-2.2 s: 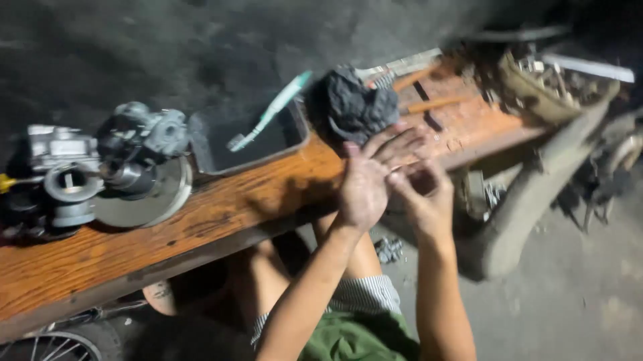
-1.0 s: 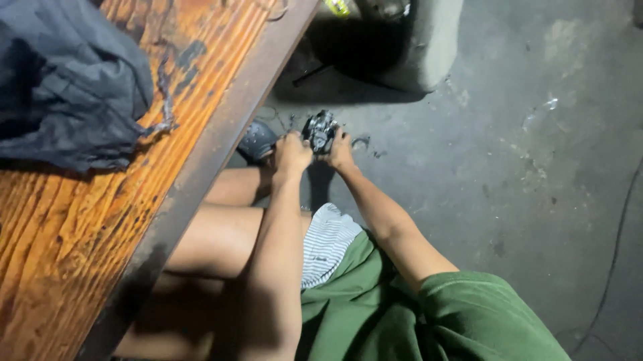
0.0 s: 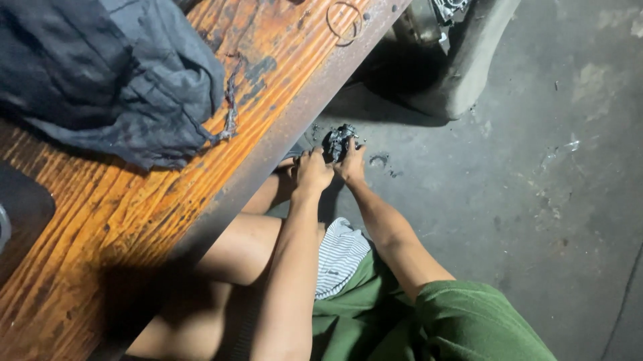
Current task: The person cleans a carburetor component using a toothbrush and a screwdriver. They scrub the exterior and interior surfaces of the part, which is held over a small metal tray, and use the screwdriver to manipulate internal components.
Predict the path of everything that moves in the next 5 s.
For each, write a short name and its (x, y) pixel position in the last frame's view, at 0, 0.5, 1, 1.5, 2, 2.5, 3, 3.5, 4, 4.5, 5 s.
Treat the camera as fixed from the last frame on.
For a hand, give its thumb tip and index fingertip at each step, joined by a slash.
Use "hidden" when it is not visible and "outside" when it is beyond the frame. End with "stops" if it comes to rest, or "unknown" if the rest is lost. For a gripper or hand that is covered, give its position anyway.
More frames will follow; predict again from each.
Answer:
dirty dark metal carburetor: (342, 142) (373, 178) (490, 202) (424, 168) (397, 171) (405, 185) (408, 182) (413, 146) (399, 144) (412, 150) (416, 146)
left hand: (330, 164)/(321, 152) (329, 169)/(322, 155) (410, 226)/(421, 201) (395, 197)/(389, 168) (392, 195)/(370, 161) (390, 211)/(370, 178) (393, 224)/(350, 196) (367, 193)/(363, 165) (378, 160)/(381, 92) (400, 156)/(410, 118) (425, 162)/(426, 141)
right hand: (340, 164)/(350, 139) (370, 210)/(379, 175) (484, 223)/(506, 226) (431, 215)/(441, 180) (417, 224)/(418, 179) (441, 234)/(455, 141) (433, 167)/(431, 117) (431, 137)/(431, 77) (434, 163)/(396, 119) (439, 171)/(426, 138) (494, 143)/(496, 125)

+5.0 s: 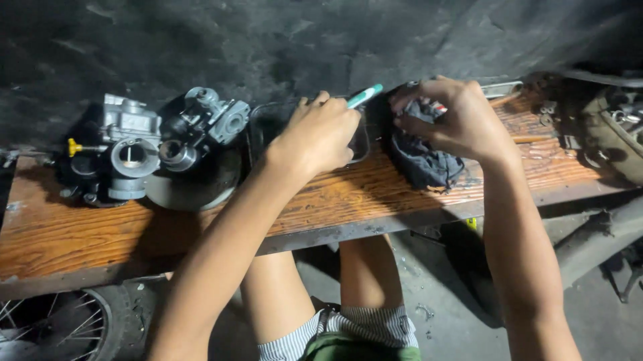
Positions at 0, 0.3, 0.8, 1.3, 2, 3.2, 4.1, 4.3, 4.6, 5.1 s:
dirty dark metal carburetor: (321, 139) (321, 137) (320, 132) (313, 142) (307, 141) (310, 137) (295, 135) (303, 136) stops
dark gray rag: (427, 148) (425, 139) (461, 138) (461, 162) (414, 141) stops
screwdriver with stars-and-stripes handle: (434, 106) (434, 106) (434, 106) (434, 106) (406, 134) (385, 73) outside outside outside outside
left hand: (343, 152)/(343, 130) (347, 160)/(349, 127) (306, 149)/(298, 117) (304, 165)/(299, 110) (316, 148)/(314, 122) (324, 143)/(316, 122) (299, 141)/(299, 121) (303, 143)/(304, 123) (298, 137)/(298, 118) (297, 134)/(298, 115)
right hand: (398, 127)/(398, 109) (413, 166)/(408, 135) (484, 139)/(475, 111) (433, 131)/(429, 118) (424, 131)/(425, 122) (390, 97)/(407, 46) (354, 35)/outside (355, 69)/outside (352, 62)/outside (344, 59)/outside

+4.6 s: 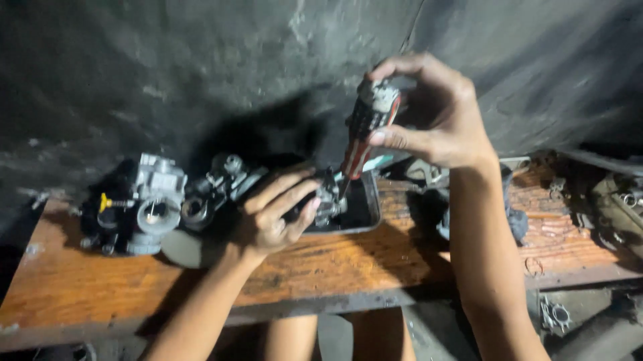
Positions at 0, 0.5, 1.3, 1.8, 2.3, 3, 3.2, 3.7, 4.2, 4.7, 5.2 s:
screwdriver with stars-and-stripes handle: (364, 138) (359, 134) (349, 131) (347, 135) (346, 144) (348, 147) (350, 141) (349, 138) (347, 140) stops
left hand: (316, 199)/(317, 182) (315, 196)/(317, 179) (314, 198)/(314, 180) (311, 195)/(309, 175) (320, 210)/(315, 184) stops
right hand: (370, 141)/(377, 77) (363, 136)/(365, 74) (364, 137)/(355, 77) (341, 145)/(349, 92) (341, 150)/(348, 95) (362, 156)/(357, 104) (356, 139)/(359, 91) (360, 133)/(365, 84) (360, 143)/(366, 93) (367, 141)/(362, 90) (370, 146)/(366, 94)

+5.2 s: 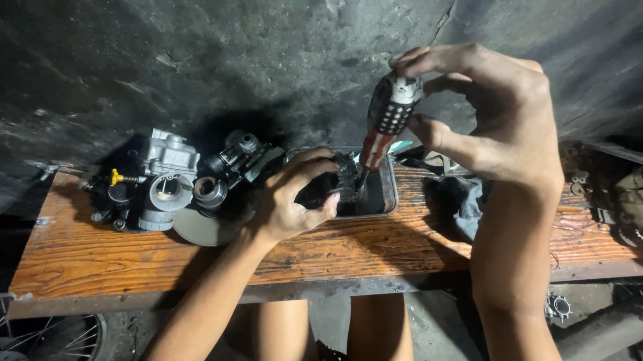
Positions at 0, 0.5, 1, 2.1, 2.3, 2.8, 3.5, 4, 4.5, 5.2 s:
screwdriver with stars-and-stripes handle: (385, 126) (390, 127) (387, 123) (391, 126) (391, 125) (391, 127) (392, 126) (394, 123) stops
right hand: (412, 133)/(415, 74) (403, 122)/(420, 79) (402, 123)/(418, 70) (397, 123)/(415, 74) (403, 118)/(418, 67) (399, 134)/(423, 76) (398, 134)/(413, 66) (404, 129)/(416, 65) (422, 112)/(417, 62) (408, 138)/(417, 63)

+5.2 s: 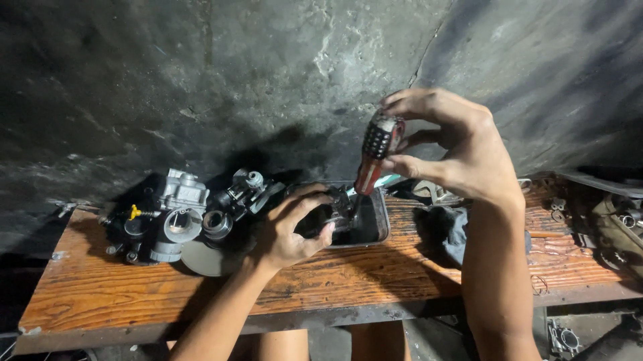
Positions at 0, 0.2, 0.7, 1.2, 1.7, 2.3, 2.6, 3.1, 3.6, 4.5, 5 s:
right hand: (386, 174)/(388, 116) (390, 162)/(403, 119) (393, 161)/(413, 119) (387, 160)/(394, 114) (392, 156)/(398, 113) (400, 160)/(397, 110) (385, 158)/(400, 112) (379, 167)/(387, 119) (385, 159)/(393, 122) (390, 154)/(403, 116) (387, 162)/(387, 111)

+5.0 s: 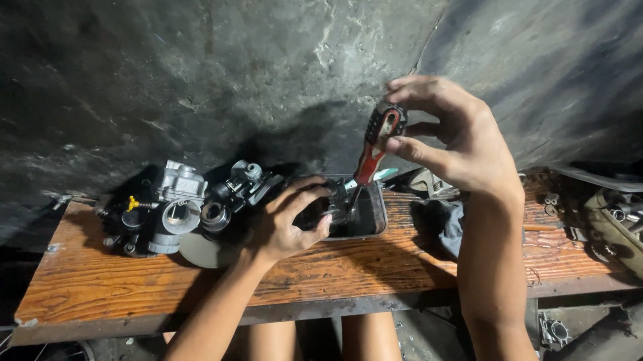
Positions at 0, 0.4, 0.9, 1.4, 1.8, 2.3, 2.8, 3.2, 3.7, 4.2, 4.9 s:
screwdriver with stars-and-stripes handle: (376, 147) (373, 146) (372, 147) (375, 151) (371, 149) (375, 151) (374, 152) (374, 150) (389, 148) (470, 174) (435, 206)
right hand: (391, 152)/(391, 100) (390, 145)/(389, 100) (393, 149)/(389, 97) (399, 151)/(402, 111) (385, 155)/(391, 107) (388, 155)/(399, 107) (382, 146)/(397, 104) (373, 152)/(388, 103) (406, 152)/(417, 105) (501, 167)/(522, 139) (450, 206)/(463, 195)

